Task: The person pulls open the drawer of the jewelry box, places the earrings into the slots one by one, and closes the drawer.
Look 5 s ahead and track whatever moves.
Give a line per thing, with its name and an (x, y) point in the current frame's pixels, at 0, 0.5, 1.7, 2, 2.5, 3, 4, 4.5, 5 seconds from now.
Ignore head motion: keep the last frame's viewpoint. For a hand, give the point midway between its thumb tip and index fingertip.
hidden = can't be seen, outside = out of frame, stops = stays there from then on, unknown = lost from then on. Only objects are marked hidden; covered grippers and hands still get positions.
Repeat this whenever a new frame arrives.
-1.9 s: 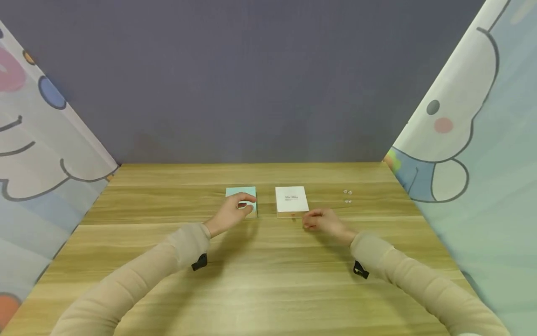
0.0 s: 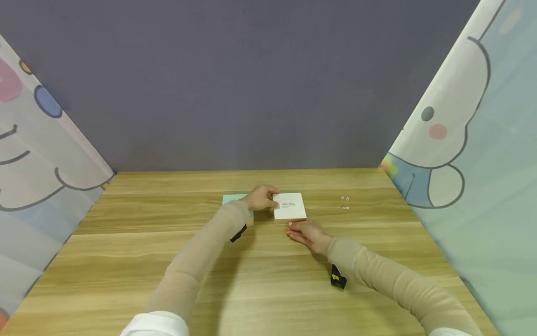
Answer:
right hand: (289, 228) (288, 229) (289, 235) (289, 239) (290, 243) (289, 248) (299, 253) (333, 215) (347, 203)

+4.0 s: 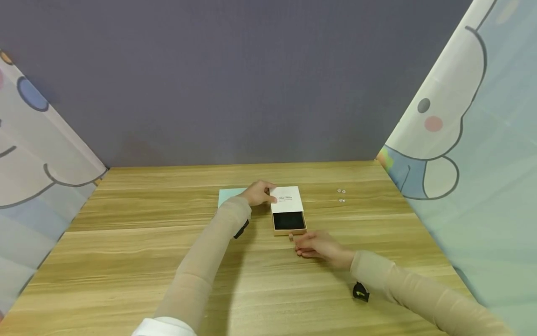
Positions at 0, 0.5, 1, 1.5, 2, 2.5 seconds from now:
right hand: (296, 247) (330, 209) (344, 197) (345, 201) stops

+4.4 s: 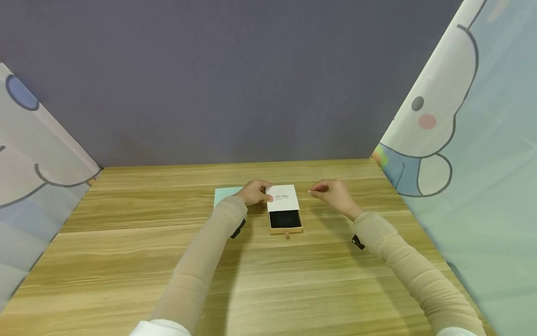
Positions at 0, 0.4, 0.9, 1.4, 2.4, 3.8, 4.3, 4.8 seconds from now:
small white stud earring: (309, 191) (300, 198) (293, 206) (284, 215) (278, 221) stops
right hand: (312, 194) (303, 202) (294, 209) (285, 218) (279, 224) (279, 224) (280, 221) (291, 210)

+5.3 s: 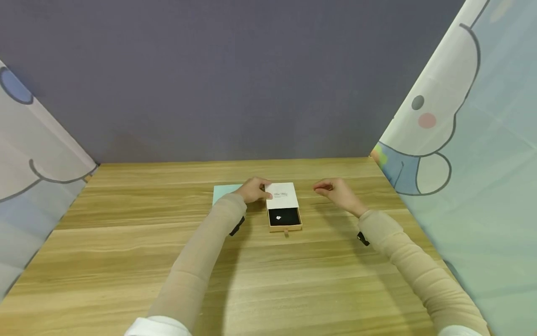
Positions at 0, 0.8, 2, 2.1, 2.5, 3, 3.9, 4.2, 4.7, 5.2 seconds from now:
small white stud earring: (335, 196) (335, 196) (334, 196) (335, 197) (335, 196) (334, 195) (316, 191) (309, 190) (299, 199) (292, 207)
right hand: (316, 191) (339, 192) (338, 199) (338, 199) (337, 199) (337, 198) (320, 193) (311, 193) (303, 202) (294, 210)

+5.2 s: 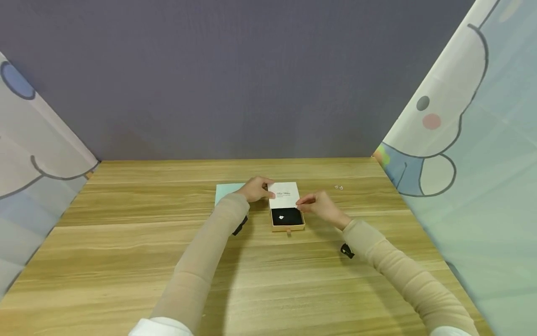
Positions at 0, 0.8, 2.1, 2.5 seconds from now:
small white stud earring: (296, 207) (291, 214) stops
right hand: (298, 209) (293, 216) (292, 221) (291, 221)

